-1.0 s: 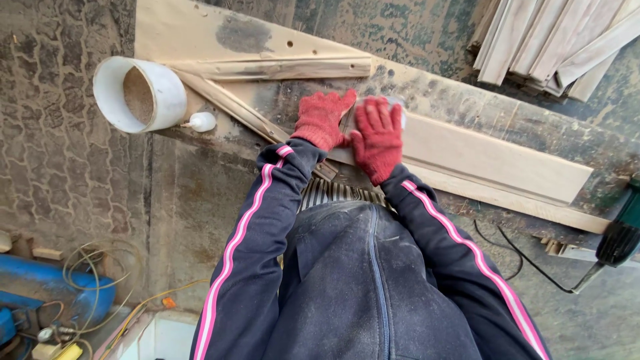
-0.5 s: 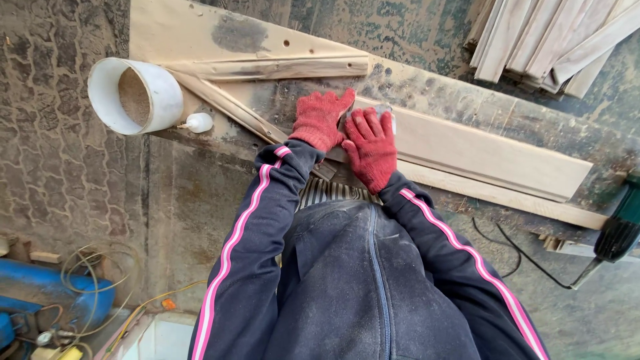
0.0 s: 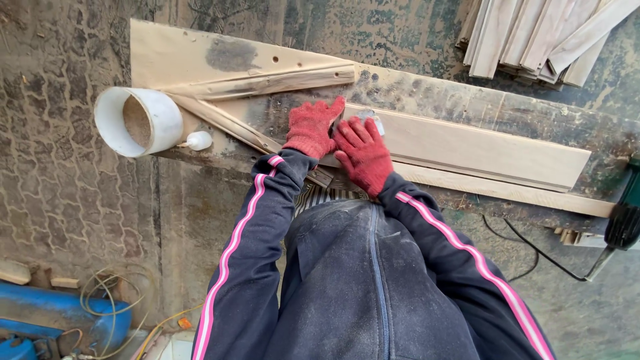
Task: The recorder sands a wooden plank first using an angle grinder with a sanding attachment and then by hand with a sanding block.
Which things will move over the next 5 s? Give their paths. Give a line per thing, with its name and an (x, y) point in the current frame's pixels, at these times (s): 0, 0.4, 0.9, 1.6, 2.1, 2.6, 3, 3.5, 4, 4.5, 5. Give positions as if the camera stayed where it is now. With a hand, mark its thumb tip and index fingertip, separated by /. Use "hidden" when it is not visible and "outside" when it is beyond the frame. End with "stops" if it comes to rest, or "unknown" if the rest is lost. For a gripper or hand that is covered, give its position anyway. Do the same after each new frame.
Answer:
small grey sanding block: (367, 123) (453, 157) (425, 143) (553, 192) (552, 186) (545, 181) (525, 171) (431, 126) (421, 126) (434, 128) (434, 134)
wide grooved wooden plank: (463, 148) (457, 146) (462, 150) (490, 162) (468, 148) (464, 145) (466, 149) (468, 143) (461, 145) (461, 144) (456, 146)
left hand: (336, 142)/(341, 99) (338, 147)/(337, 101) (341, 147)/(340, 102) (373, 152)/(372, 107) (443, 136)/(440, 115) (440, 135)/(438, 114) (421, 143)/(406, 97) (392, 140)/(390, 101) (393, 149)/(390, 102) stops
right hand: (335, 155)/(336, 134) (411, 158)/(427, 137) (383, 155)/(392, 135) (525, 177)/(544, 169) (514, 176)/(533, 163) (513, 178)/(524, 166) (491, 170)/(509, 154) (407, 143)/(413, 121) (394, 145)/(399, 125) (404, 147)/(409, 127) (399, 151)/(405, 131)

